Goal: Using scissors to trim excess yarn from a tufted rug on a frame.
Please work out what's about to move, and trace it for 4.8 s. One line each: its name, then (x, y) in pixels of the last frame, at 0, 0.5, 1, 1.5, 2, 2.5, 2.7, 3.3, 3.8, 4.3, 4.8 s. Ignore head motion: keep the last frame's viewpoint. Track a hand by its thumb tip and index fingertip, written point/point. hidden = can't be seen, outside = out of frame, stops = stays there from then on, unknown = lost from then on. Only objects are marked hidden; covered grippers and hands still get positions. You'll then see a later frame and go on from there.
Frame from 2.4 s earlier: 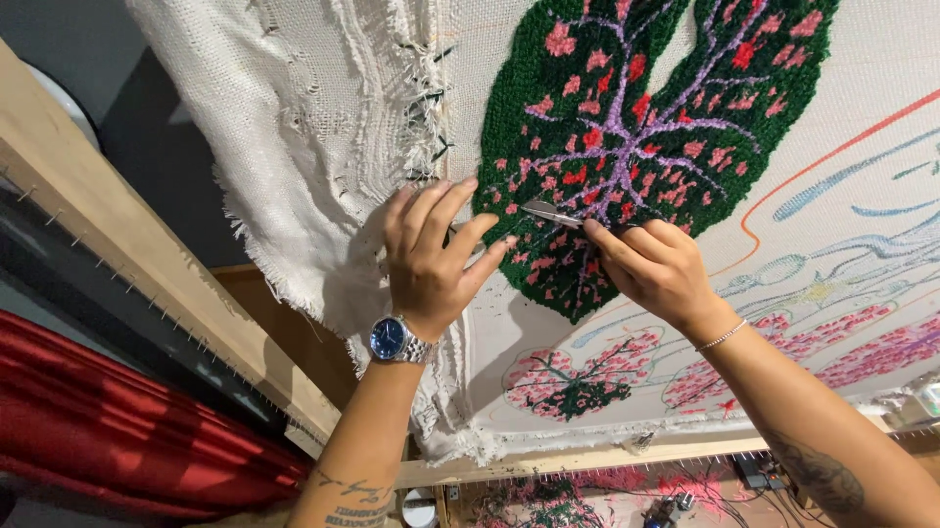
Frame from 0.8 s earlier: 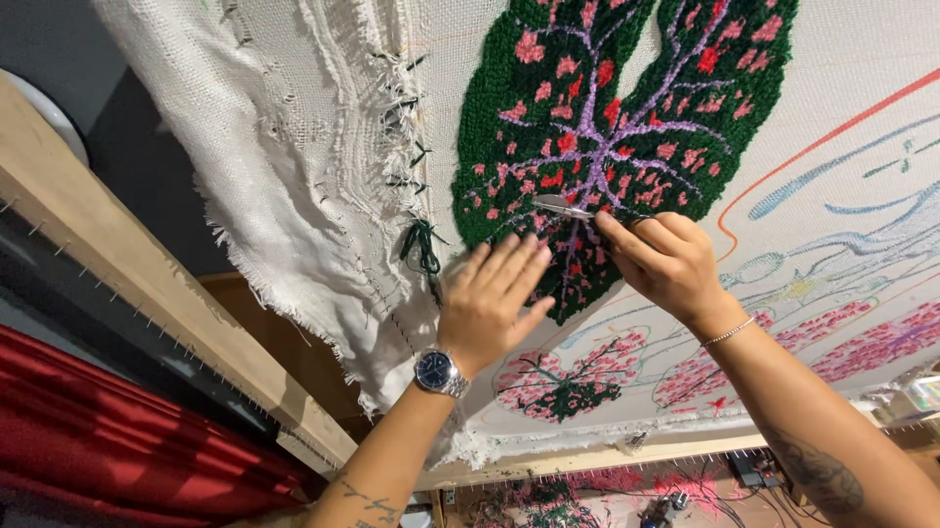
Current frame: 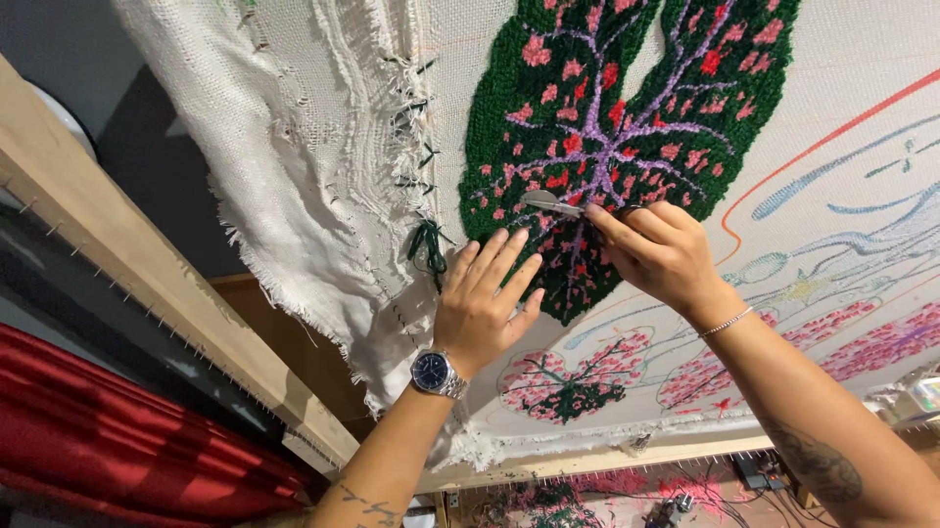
metal duckbill scissors: (562, 208) (551, 210) (552, 209) (548, 206) (539, 200) (554, 204) (545, 204) (547, 203) (545, 201) (554, 213) (541, 219)
left hand: (536, 291)/(538, 257) (536, 291)/(536, 258) (526, 288)/(524, 258) stops
right hand: (610, 240)/(588, 206) (600, 241)/(577, 208) (602, 237)/(580, 207) (589, 237)/(575, 202) (589, 230)/(567, 199) (601, 232)/(581, 204) (589, 231)/(572, 202) (591, 235)/(575, 202) (592, 231)/(574, 201) (599, 239)/(581, 211) (587, 245)/(565, 216)

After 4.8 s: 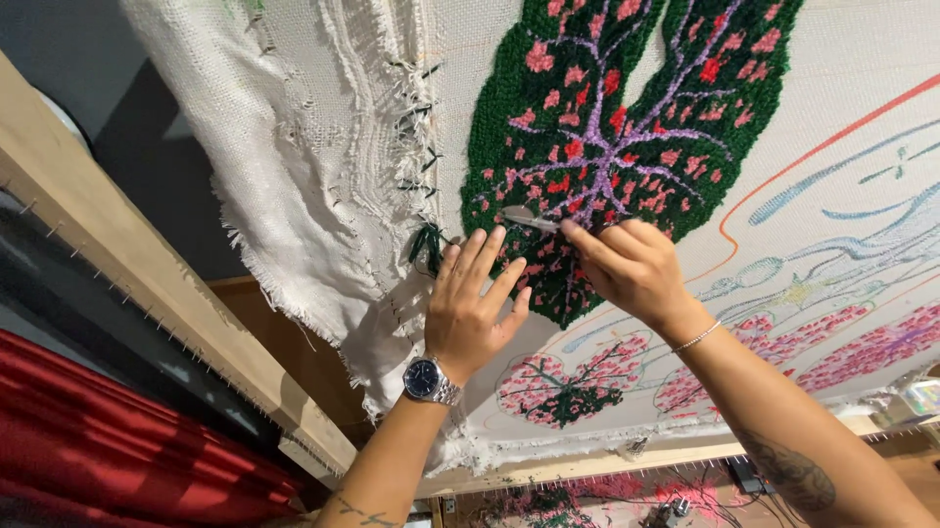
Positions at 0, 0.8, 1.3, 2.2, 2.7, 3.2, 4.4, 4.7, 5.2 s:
metal duckbill scissors: (540, 224) (618, 294) (621, 234) (624, 234) (613, 230) (603, 224) (613, 244) stops
left hand: (523, 290)/(520, 260) (580, 314)/(580, 293) (513, 267)/(483, 218) (514, 281)/(481, 215) (513, 281)/(479, 214) stops
right hand: (586, 251)/(565, 222) (624, 338)/(631, 302) (631, 273)/(638, 235) (640, 265)/(641, 234) (630, 263)/(630, 231) (627, 258)/(619, 229) (628, 276)/(629, 243) (633, 272)/(630, 244) (624, 270)/(624, 238)

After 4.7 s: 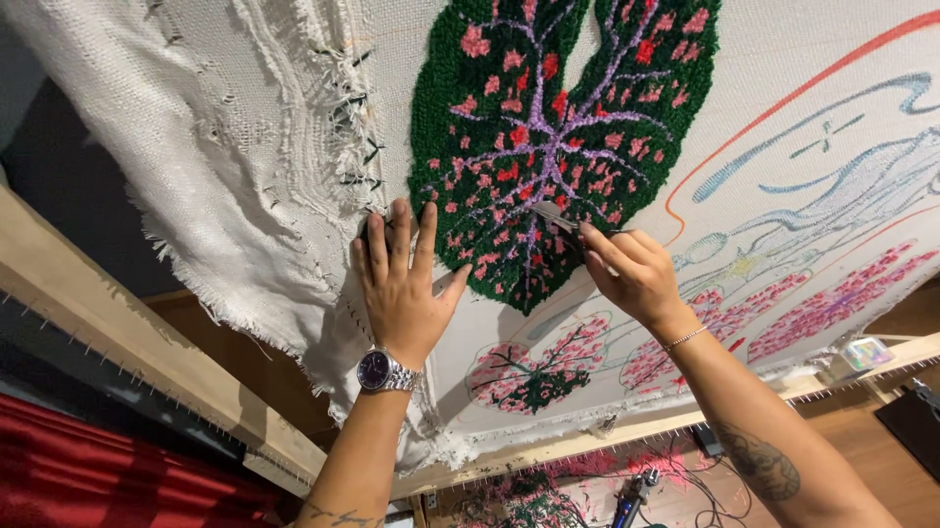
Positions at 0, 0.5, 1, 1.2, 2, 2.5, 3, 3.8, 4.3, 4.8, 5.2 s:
metal duckbill scissors: (566, 224) (561, 220) (554, 219) (557, 218) (552, 220) (547, 221) (548, 230) (547, 224) (533, 216) (531, 209) (524, 209)
right hand: (589, 253)/(583, 225) (580, 252)/(576, 219) (578, 248)/(571, 215) (589, 244)/(576, 218) (577, 251)/(566, 222) (571, 253)/(563, 224) (568, 260)/(563, 227) (572, 252)/(563, 223) (568, 243)/(551, 214) (569, 235)/(552, 210) (569, 234)/(548, 208)

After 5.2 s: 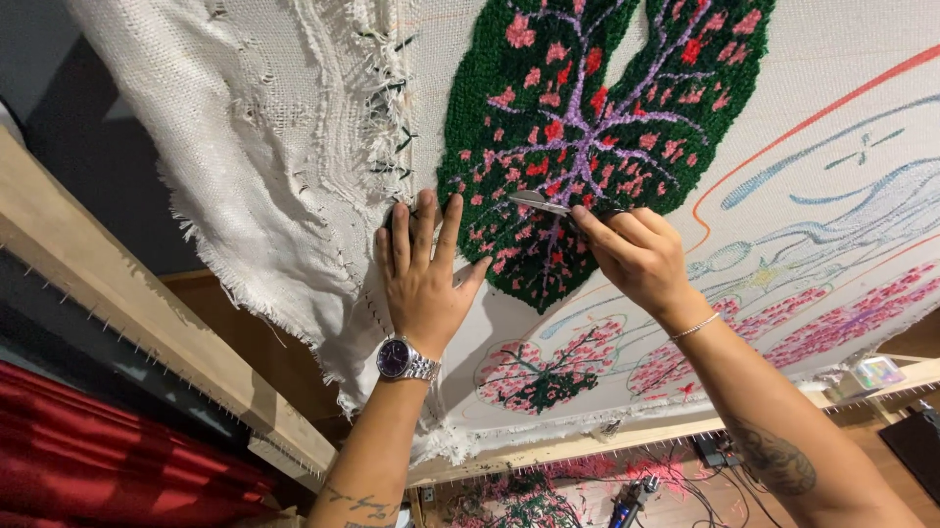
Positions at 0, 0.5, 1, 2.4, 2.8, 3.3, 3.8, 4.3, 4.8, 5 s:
metal duckbill scissors: (551, 207) (550, 203) (545, 204) (523, 205) (599, 222) (566, 244) (544, 227) (536, 228) (527, 228) (540, 231)
right hand: (594, 234)/(576, 207) (607, 223)/(576, 200) (604, 218)/(568, 195) (580, 216)/(543, 195) (617, 258)/(618, 229) (595, 268)/(591, 235) (570, 260)/(563, 228) (567, 258)/(557, 228) (562, 260)/(547, 229) (573, 261)/(562, 232)

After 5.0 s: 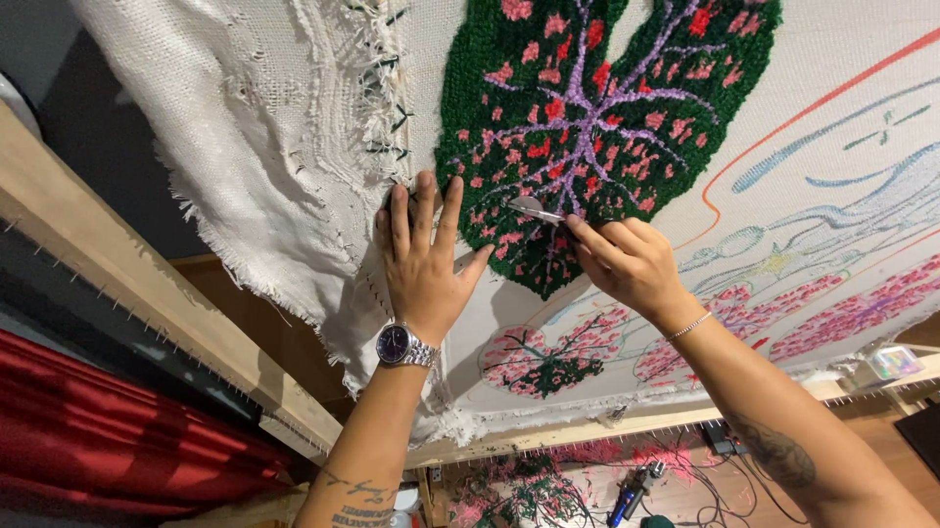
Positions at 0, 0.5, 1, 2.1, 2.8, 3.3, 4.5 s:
metal duckbill scissors: (548, 216) (554, 216) (556, 211) (549, 207) (555, 205) (556, 194) (540, 189)
right hand: (582, 247)/(570, 217) (581, 249)/(576, 216) (586, 243)/(579, 212) (582, 237)/(568, 207) (591, 233)/(579, 202) (606, 213)/(579, 183) (602, 205)/(560, 182)

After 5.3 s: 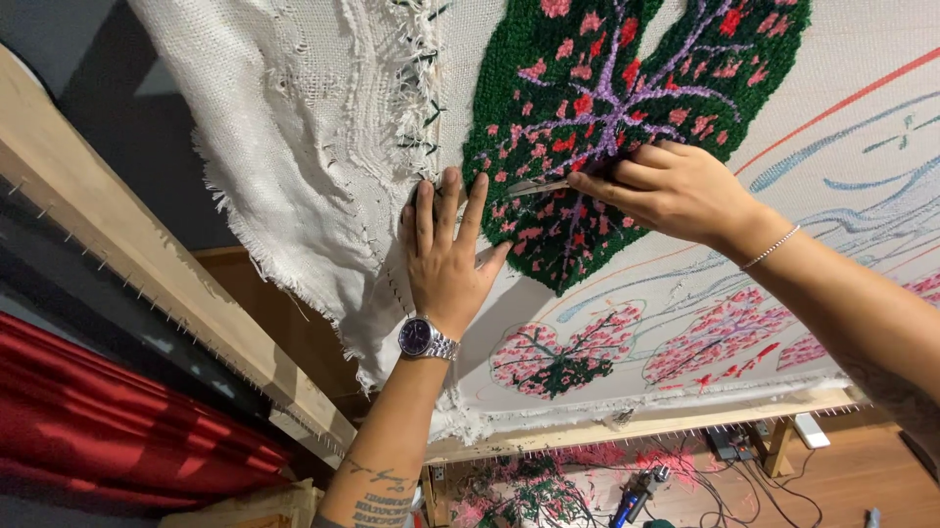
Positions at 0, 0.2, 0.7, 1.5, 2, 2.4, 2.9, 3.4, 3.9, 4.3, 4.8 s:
metal duckbill scissors: (551, 185) (556, 185) (549, 186) (553, 186) (549, 186) (540, 190) (533, 191) (527, 196) (526, 197) (518, 196) (515, 200)
left hand: (504, 244)/(482, 178) (506, 245)/(483, 177) (505, 246)/(484, 178) (507, 245)/(484, 178) (507, 245)/(486, 178) (505, 247)/(486, 178) (504, 247)/(482, 177) (500, 248)/(480, 180) (500, 244)/(468, 193) (491, 247)/(465, 193) (483, 249)/(462, 192)
right hand: (617, 205)/(571, 176) (623, 193)/(573, 172) (615, 191)/(567, 169) (633, 189)/(578, 175) (624, 185)/(567, 173) (618, 192)/(561, 173) (601, 191)/(548, 175) (605, 195)/(543, 182) (601, 189)/(538, 180) (585, 201)/(535, 180) (587, 208)/(530, 184)

